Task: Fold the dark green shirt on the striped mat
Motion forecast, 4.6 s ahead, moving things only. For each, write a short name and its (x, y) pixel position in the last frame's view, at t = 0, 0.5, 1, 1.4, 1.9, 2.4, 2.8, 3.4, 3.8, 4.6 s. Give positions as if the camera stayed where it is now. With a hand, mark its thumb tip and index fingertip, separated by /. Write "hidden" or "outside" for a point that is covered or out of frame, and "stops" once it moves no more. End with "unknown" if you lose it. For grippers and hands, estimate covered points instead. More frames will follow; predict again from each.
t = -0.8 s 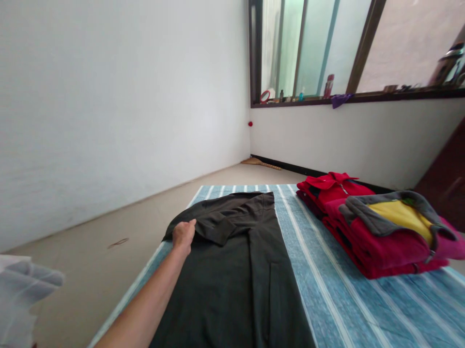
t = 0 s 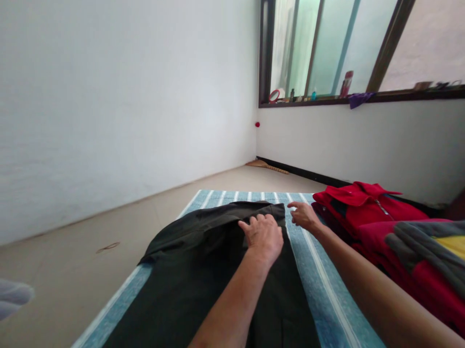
dark green shirt: (218, 271) (220, 280) (222, 284) (222, 284) (221, 280) (218, 269) (215, 268) (212, 268) (212, 271) (219, 283)
left hand: (278, 229)/(269, 225) (296, 250)/(284, 235) (298, 252)/(286, 236) unknown

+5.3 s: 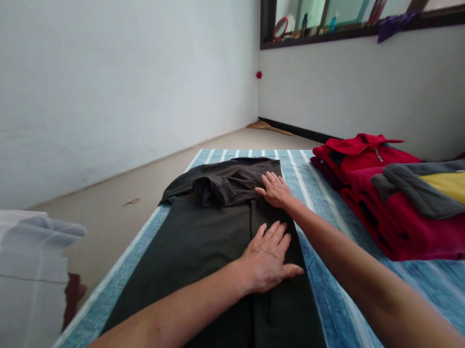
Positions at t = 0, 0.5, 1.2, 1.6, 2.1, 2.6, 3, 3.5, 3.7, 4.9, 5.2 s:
dark green shirt: (222, 237) (222, 237) (222, 237) (222, 237) (222, 237) (222, 237) (222, 237) (229, 232) (230, 231) (237, 225) (238, 225)
left hand: (303, 269)/(291, 235) outside/(306, 283) outside/(325, 340) outside outside outside (208, 242)/(219, 222) (207, 182)/(209, 184) unknown
right hand: (256, 189)/(263, 177) (255, 218)/(265, 199) (257, 259)/(266, 231) (259, 276)/(267, 245) (259, 283)/(264, 251) (255, 291)/(259, 259) (252, 290)/(256, 260) (251, 289)/(255, 260) (250, 290)/(254, 260) (184, 198)/(191, 198) (196, 189)/(194, 194)

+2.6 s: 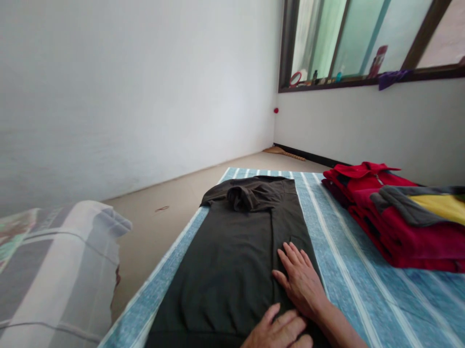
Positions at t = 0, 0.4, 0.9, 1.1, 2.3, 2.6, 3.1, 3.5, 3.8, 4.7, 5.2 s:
dark green shirt: (243, 253) (243, 253) (247, 229) (244, 225) (230, 210) (228, 207) (241, 213) (241, 214) (241, 214) (243, 209) (239, 203)
left hand: outside/(309, 340) (244, 227)/(251, 214) (241, 188)/(242, 189) unknown
right hand: (275, 271)/(278, 251) (273, 271)/(276, 251) (271, 273)/(274, 254) (271, 274)/(274, 254) (225, 198)/(228, 199) (232, 193)/(230, 197) (213, 214)/(213, 217) (214, 220)/(206, 214) (213, 219)/(206, 215) (220, 211)/(216, 212) (267, 190)/(260, 185)

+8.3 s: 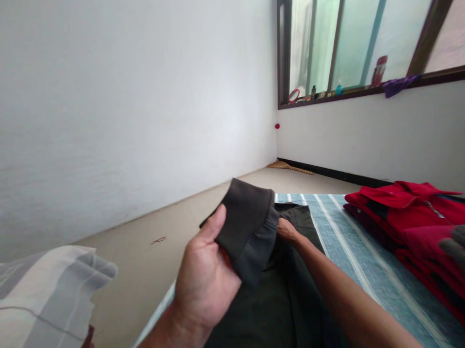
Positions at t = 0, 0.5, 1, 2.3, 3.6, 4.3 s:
dark green shirt: (265, 276) (257, 276) (257, 269) (267, 270) (255, 270) (258, 276)

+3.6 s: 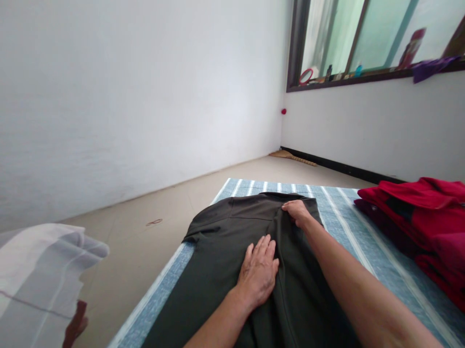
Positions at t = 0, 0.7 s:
right hand: (280, 204)/(281, 205) (294, 240)/(302, 250)

